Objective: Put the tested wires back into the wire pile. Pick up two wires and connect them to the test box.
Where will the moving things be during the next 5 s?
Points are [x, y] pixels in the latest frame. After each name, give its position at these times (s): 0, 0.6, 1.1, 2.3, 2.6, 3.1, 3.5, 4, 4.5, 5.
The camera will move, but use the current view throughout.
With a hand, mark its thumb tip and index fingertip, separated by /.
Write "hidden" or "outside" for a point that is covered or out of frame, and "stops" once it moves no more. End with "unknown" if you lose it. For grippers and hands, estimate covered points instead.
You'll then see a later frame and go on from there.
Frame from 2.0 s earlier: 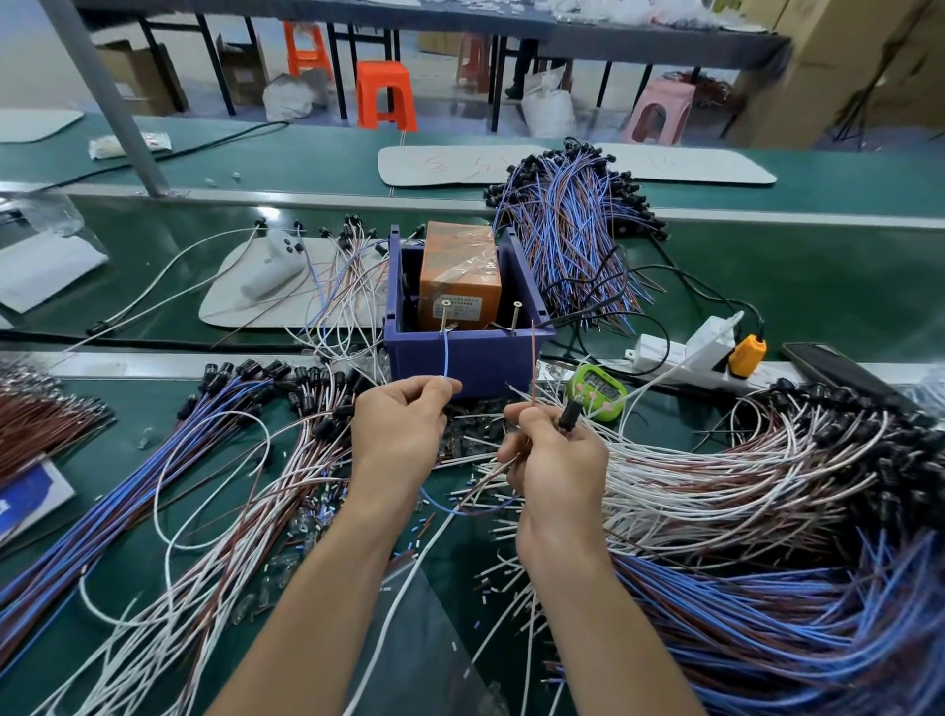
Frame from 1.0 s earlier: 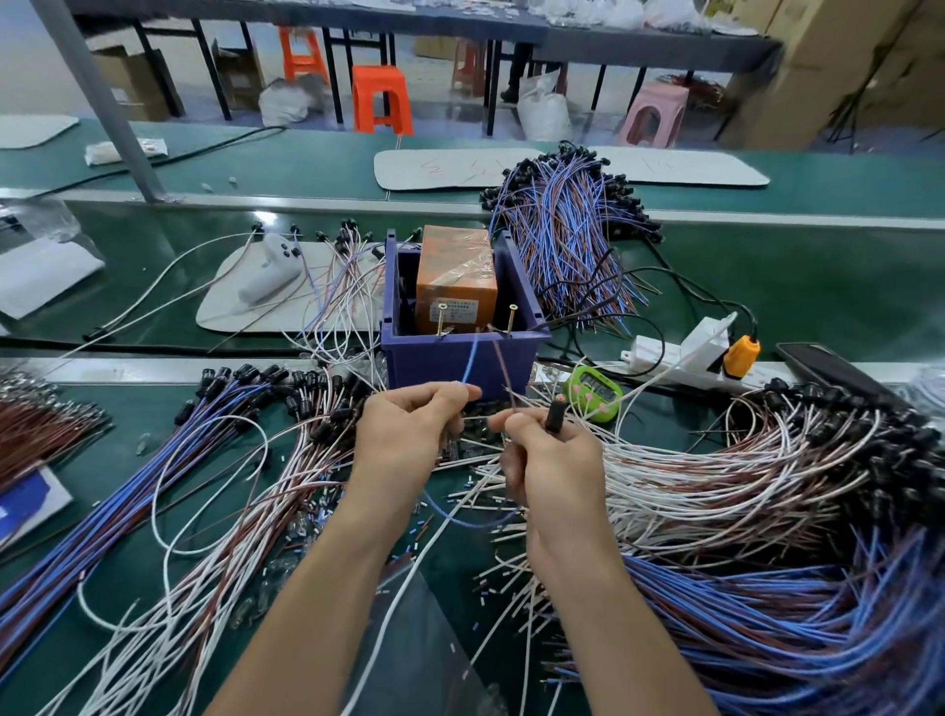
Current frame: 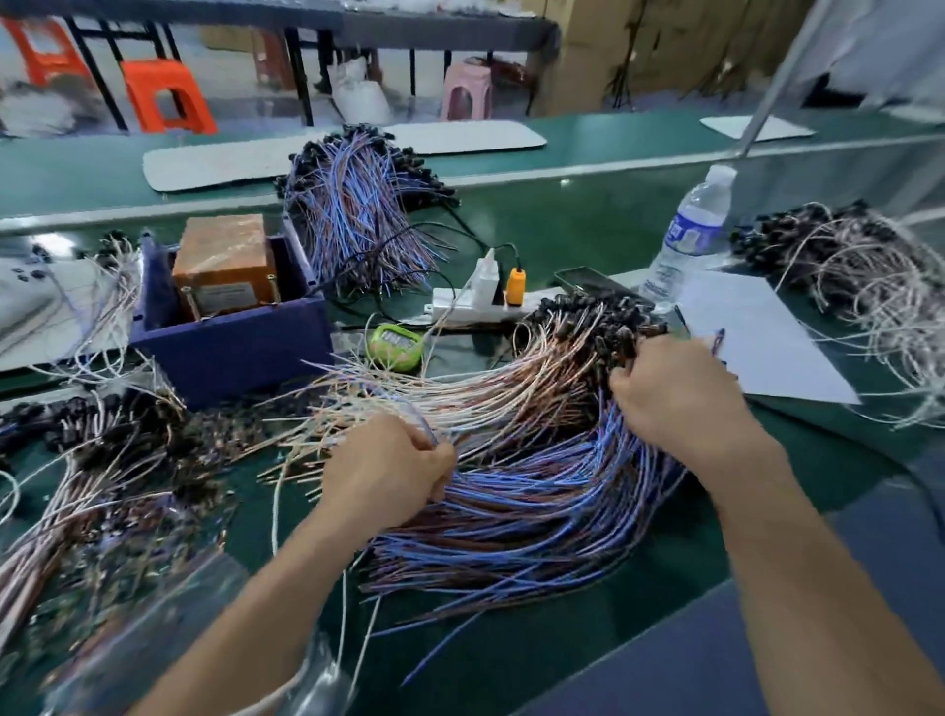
blue and brown wire pair with black socket: hidden hidden hidden outside outside [134, 429] [240, 402] [283, 425] [309, 486] [319, 491]
left hand: [451, 437]/[443, 481] [418, 410]/[408, 455] [183, 426]/[190, 419] outside outside [59, 470]/[67, 460] [236, 446]/[253, 420] [194, 439]/[189, 420] [226, 451]/[224, 428] [229, 441]/[242, 423]
right hand: [622, 371]/[645, 392] [506, 386]/[519, 395] [204, 443]/[208, 444] outside outside [223, 302]/[192, 329] [205, 437]/[224, 443] [303, 420]/[296, 443] [248, 456]/[251, 472] [268, 421]/[258, 441]

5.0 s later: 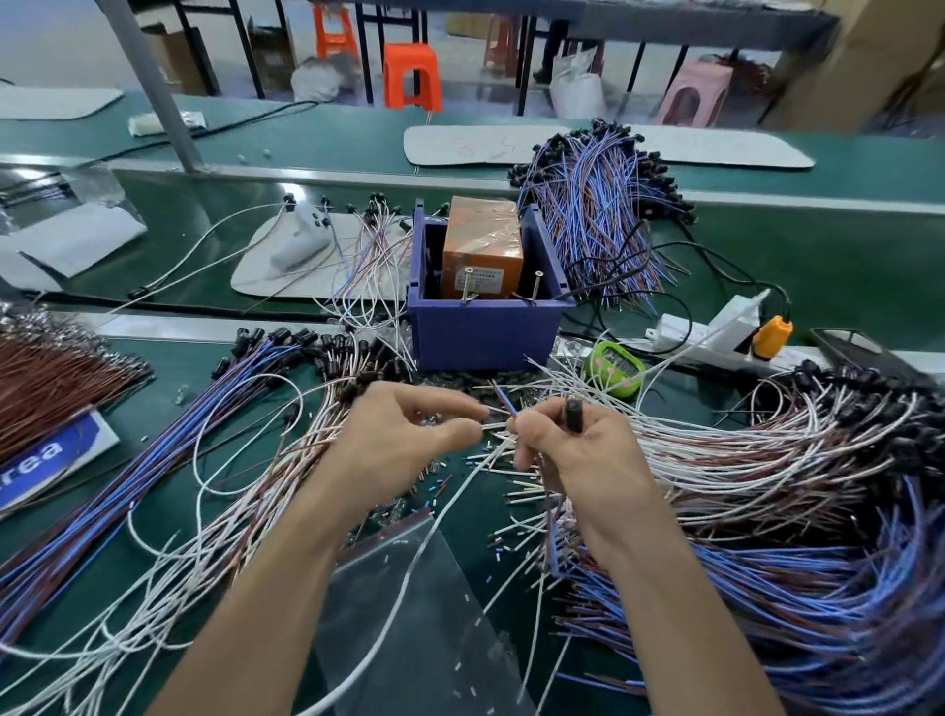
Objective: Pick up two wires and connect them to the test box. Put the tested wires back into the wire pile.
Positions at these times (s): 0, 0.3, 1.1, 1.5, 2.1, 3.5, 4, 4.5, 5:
blue and brown wire pair with black socket: [551, 509] [536, 488] [504, 440] [509, 432] [512, 428] [653, 524] [828, 586] hidden hidden
left hand: [481, 429]/[488, 413] [516, 406]/[521, 403] [450, 334]/[468, 350] [465, 327]/[477, 344] [462, 325]/[474, 340] [612, 385]/[627, 409] [692, 497]/[703, 522] [679, 497]/[654, 520] [456, 438]/[481, 423]
right hand: [512, 419]/[510, 440] [513, 398]/[498, 415] [543, 372]/[540, 378] [531, 370]/[530, 377] [540, 356]/[537, 362] [718, 436]/[699, 434] [921, 499]/outside [868, 511]/[893, 535] [494, 432]/[498, 440]

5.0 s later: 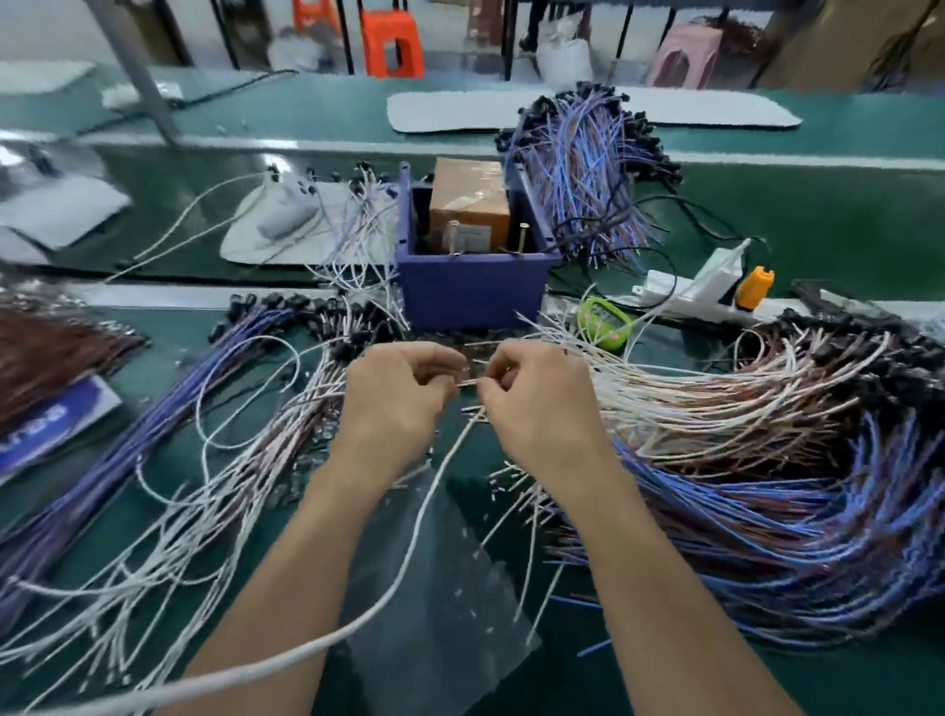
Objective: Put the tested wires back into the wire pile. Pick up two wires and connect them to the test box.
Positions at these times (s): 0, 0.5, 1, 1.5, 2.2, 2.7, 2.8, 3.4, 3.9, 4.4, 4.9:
blue and brown wire pair with black socket: hidden hidden hidden hidden [197, 358] [371, 308] [409, 314] [496, 367] [559, 433] [562, 437] [507, 416]
left hand: [445, 388]/[467, 371] [205, 377]/[209, 347] [182, 367]/[176, 365] [154, 356]/[166, 360] [242, 305]/[224, 293] [384, 298]/[385, 290] [402, 313]/[405, 298] [453, 388]/[447, 384] [482, 359]/[486, 356] [417, 342]/[417, 324] [495, 345]/[506, 342]
right hand: [481, 379]/[484, 386] [315, 374]/[280, 380] [321, 383]/[294, 388] [314, 387]/[289, 396] [354, 406]/[324, 414] [329, 340]/[308, 318] [369, 321]/[348, 313] [516, 358]/[498, 362] [523, 363]/[513, 392] [546, 350]/[533, 377] [497, 336]/[480, 360]

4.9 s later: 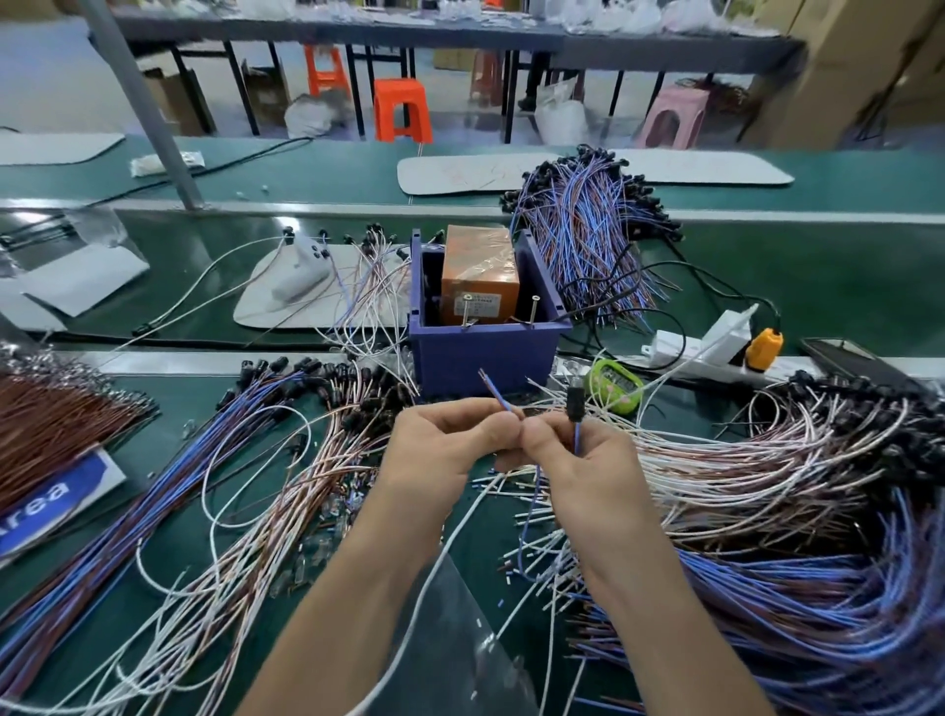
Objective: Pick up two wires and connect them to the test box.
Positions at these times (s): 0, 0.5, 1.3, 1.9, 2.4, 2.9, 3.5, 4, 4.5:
blue and brown wire pair with black socket: [532, 502] [510, 481] [523, 443] [524, 437] [528, 438] [536, 446] [540, 447] [541, 451] [541, 456]
left hand: [517, 425]/[529, 425] [499, 399]/[509, 408] [463, 352]/[473, 363] [470, 352]/[480, 349] [468, 352]/[477, 361] [471, 349]/[482, 350] [473, 346]/[484, 344] [471, 347]/[481, 352] [469, 340]/[480, 339]
right hand: [518, 415]/[502, 442] [511, 406]/[498, 432] [555, 374]/[538, 377] [544, 366]/[531, 381] [541, 373]/[534, 393] [548, 375]/[541, 389] [537, 365]/[535, 386] [539, 374]/[534, 385] [532, 375]/[525, 385]

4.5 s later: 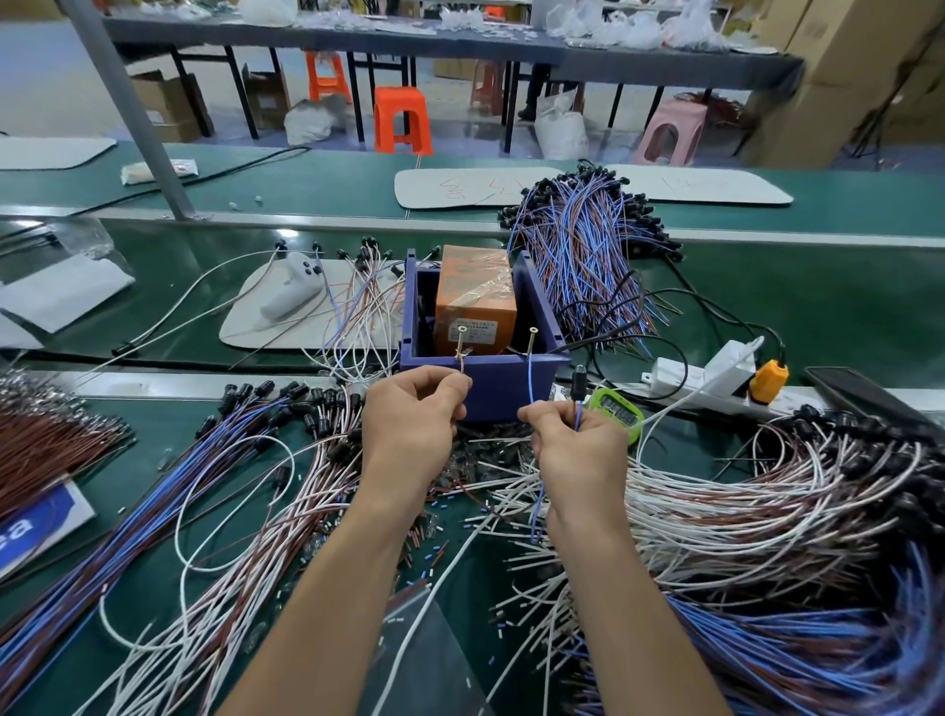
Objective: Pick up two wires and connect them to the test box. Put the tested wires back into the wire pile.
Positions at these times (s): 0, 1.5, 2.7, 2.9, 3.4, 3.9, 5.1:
blue and brown wire pair with black socket: [537, 499] [534, 488] [499, 684] [507, 673] [495, 687] [488, 688] [500, 683]
left hand: [463, 373]/[475, 374] [487, 427]/[493, 434] [432, 476]/[453, 459] [427, 461]/[442, 490] [449, 473]/[429, 542] [455, 483]/[434, 553] [441, 459]/[431, 532]
right hand: [529, 410]/[521, 422] [496, 503]/[514, 517] [431, 530]/[414, 543] [443, 517]/[428, 525] [439, 514]/[427, 565] [437, 531]/[425, 576] [430, 509]/[424, 554]

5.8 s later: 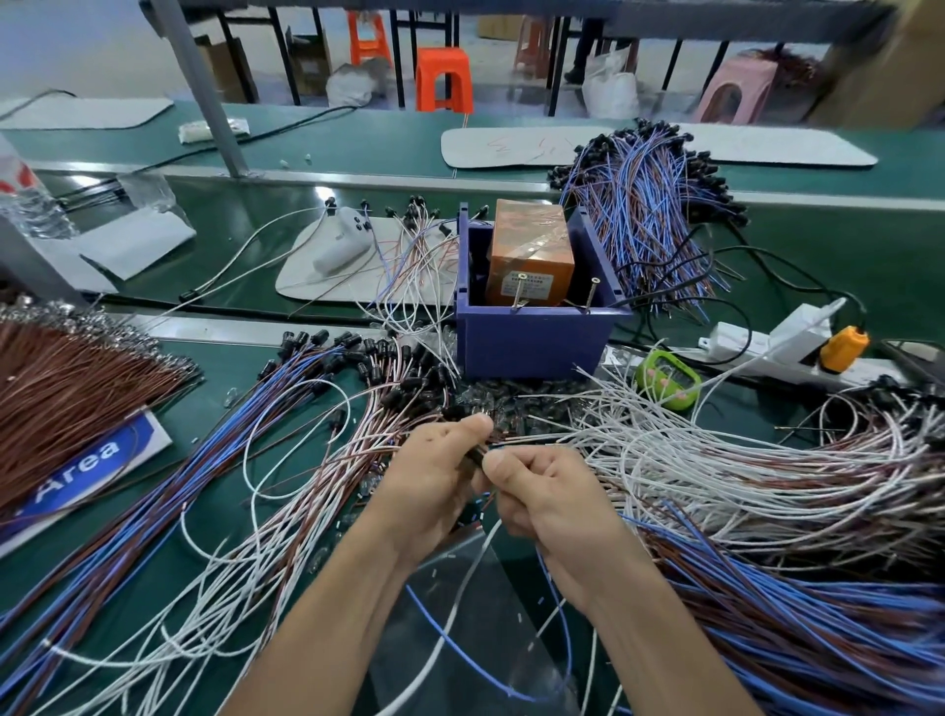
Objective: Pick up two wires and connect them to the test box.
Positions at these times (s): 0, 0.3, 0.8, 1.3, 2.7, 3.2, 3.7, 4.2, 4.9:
blue and brown wire pair with black socket: [565, 627] [573, 640] [572, 641] [571, 641] [552, 618] [557, 630] [569, 636] [565, 633] [586, 577]
small clear bulb: [478, 444] [446, 385] hidden hidden hidden hidden hidden hidden hidden
small clear bulb: hidden hidden hidden [375, 482] [480, 466] [491, 479] [482, 472] [497, 418] [613, 307]
left hand: [492, 417]/[482, 465] [449, 372]/[407, 434] [462, 397]/[468, 378] [374, 482]/[380, 464] [472, 452]/[483, 439] [482, 477]/[504, 462] [477, 475]/[490, 450] [501, 430]/[504, 415] [581, 489]/[604, 442]
right hand: [483, 455]/[477, 496] [492, 479]/[488, 514] [489, 485]/[484, 519] [486, 484]/[474, 510] [488, 505]/[478, 472] [486, 500]/[475, 475] [487, 493]/[476, 468] [498, 446]/[486, 428] [601, 338]/[581, 331]

